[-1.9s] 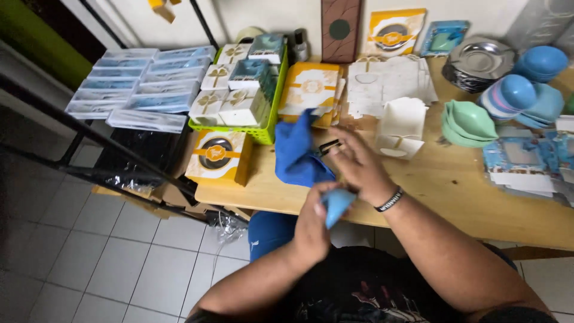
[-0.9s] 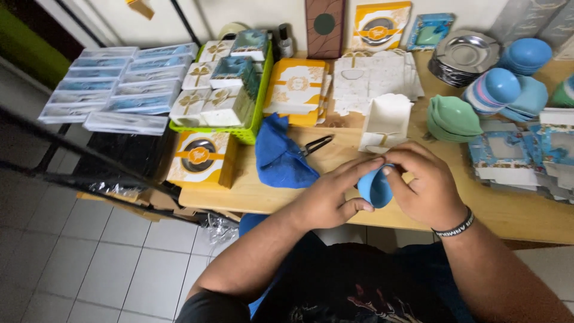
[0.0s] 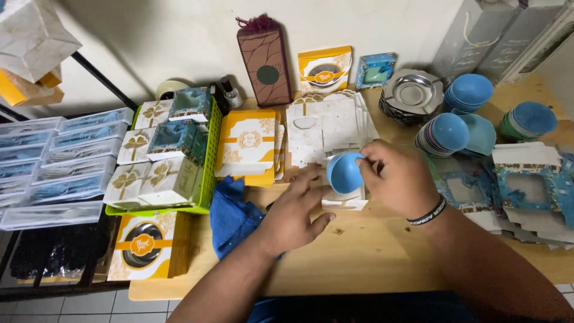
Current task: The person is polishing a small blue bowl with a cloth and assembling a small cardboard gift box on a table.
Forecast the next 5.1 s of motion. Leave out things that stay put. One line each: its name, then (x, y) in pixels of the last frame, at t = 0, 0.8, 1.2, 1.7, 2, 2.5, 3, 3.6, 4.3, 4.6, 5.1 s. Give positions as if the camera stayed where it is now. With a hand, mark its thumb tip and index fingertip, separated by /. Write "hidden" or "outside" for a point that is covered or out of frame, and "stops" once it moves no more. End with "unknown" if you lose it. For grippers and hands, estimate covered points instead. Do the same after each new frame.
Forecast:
small blue bowl: (345, 172) (337, 185) (339, 186) (342, 191) (340, 193) (338, 195) (339, 195) (331, 187) hidden hidden hidden
white gift box with gold bow: (344, 194) (338, 188) (340, 186) (342, 189) (341, 190) (340, 191) (340, 192) (329, 183) (334, 186) (334, 187) (335, 196)
left hand: (333, 215)/(335, 188) (324, 207)/(322, 202) (324, 214)/(325, 196) (331, 220)/(327, 201) (330, 219)/(325, 201) (332, 219)/(325, 205) (325, 218)/(327, 179) (323, 209)/(312, 171) (330, 213)/(331, 177) (326, 217)/(320, 182) (323, 213)/(316, 178)
right hand: (362, 160)/(362, 154) (350, 181)/(362, 188) (350, 179)/(354, 185) (349, 197)/(359, 199) (344, 203)/(356, 195) (342, 208)/(351, 195) (364, 212)/(357, 199) (364, 206)/(358, 202) (351, 202)/(338, 187) (356, 191)/(350, 170) (354, 205)/(343, 161)

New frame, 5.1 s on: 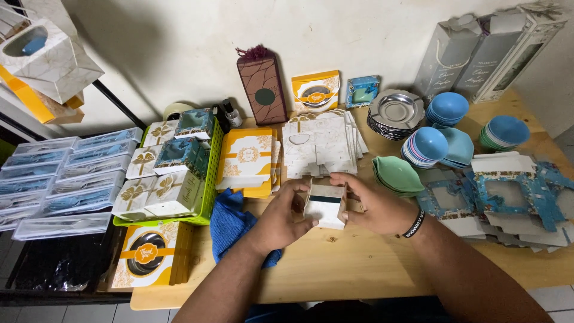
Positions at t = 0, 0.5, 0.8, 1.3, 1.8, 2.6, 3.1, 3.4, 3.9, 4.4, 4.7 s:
left hand: (315, 221)/(308, 188) (318, 221)/(304, 192) (322, 226)/(312, 190) (318, 217)/(305, 187) (317, 225)/(308, 182) (322, 231)/(305, 177) (322, 227)/(302, 177) (322, 227)/(301, 177) (326, 221)/(304, 176) (330, 222)/(316, 193) (335, 216)/(316, 205)
right hand: (344, 213)/(333, 173) (333, 233)/(318, 188) (335, 233)/(318, 181) (336, 225)/(330, 170) (336, 220)/(331, 169) (330, 240)/(320, 201) (350, 201)/(356, 175) (332, 217)/(326, 196) (329, 214)/(327, 195) (337, 202)/(336, 189) (335, 201)/(329, 194)

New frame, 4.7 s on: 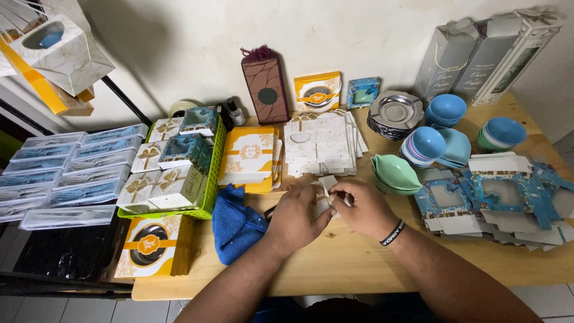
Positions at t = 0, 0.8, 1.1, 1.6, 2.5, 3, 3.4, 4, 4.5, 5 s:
left hand: (335, 211)/(317, 201) (326, 210)/(320, 193) (330, 204)/(321, 187) (322, 201)/(326, 185) (315, 198)/(326, 187) (318, 195)/(325, 188) (317, 189)/(327, 187) (322, 193)/(329, 189) (324, 200)/(327, 190) (316, 196)/(325, 188)

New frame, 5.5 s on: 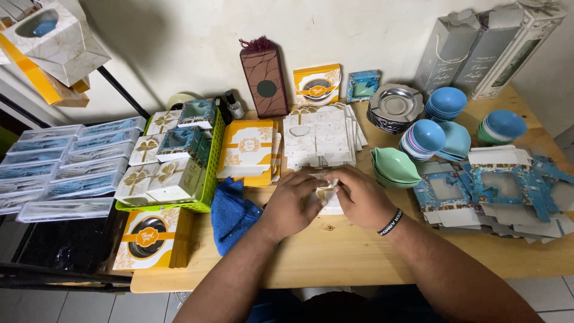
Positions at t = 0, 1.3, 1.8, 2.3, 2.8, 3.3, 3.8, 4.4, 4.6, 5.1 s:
left hand: (324, 202)/(329, 183) (321, 184)/(318, 184) (320, 188)/(320, 184) (321, 207)/(320, 181) (322, 216)/(321, 187) (325, 209)/(325, 188) (325, 214)/(326, 193) (326, 209)/(325, 195) (325, 210)/(324, 199) (324, 215)/(325, 195)
right hand: (336, 186)/(326, 177) (331, 191)/(329, 190) (330, 196)/(329, 196) (331, 207)/(327, 187) (328, 213)/(333, 193) (335, 206)/(328, 202) (332, 216)/(332, 201) (332, 213)/(330, 198) (334, 208)/(330, 182) (330, 220)/(326, 171)

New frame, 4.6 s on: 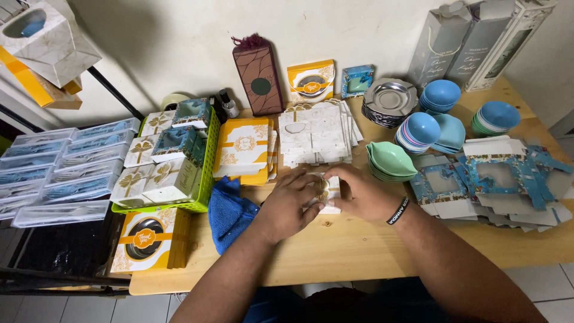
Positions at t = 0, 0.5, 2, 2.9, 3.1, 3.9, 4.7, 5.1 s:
white gift box with gold bow: (326, 193) (323, 192) (314, 183) (319, 185) (320, 184) (317, 183) (328, 167) (320, 167)
left hand: (322, 205)/(321, 194) (321, 211)/(322, 191) (319, 191)/(307, 166) (311, 184)/(313, 174) (311, 185)/(315, 176) (311, 186)/(301, 160) (321, 197)/(314, 164) (329, 198)/(312, 166)
right hand: (332, 203)/(327, 177) (328, 216)/(322, 167) (322, 197)/(326, 149) (324, 195)/(324, 157) (323, 195)/(324, 156) (323, 195)/(323, 162) (332, 176)/(341, 148) (341, 169)/(343, 158)

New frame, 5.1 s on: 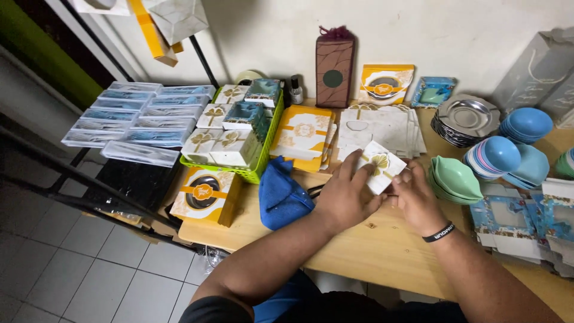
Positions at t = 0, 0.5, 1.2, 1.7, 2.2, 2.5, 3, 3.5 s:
white gift box with gold bow: (380, 167) (241, 110) (201, 132) (207, 99) (227, 85) (231, 82) stops
left hand: (382, 198)/(373, 164) (245, 130)/(230, 110) (207, 146)/(186, 131) (212, 111)/(191, 101) (233, 94)/(213, 88) (233, 91)/(216, 86) (239, 92)/(217, 83) (283, 163)/(274, 137)
right hand: (399, 174)/(402, 165) (389, 186)/(393, 164) (377, 196)/(379, 175) (379, 195)/(379, 177) (380, 195)/(378, 180) (379, 196)/(377, 181) stops

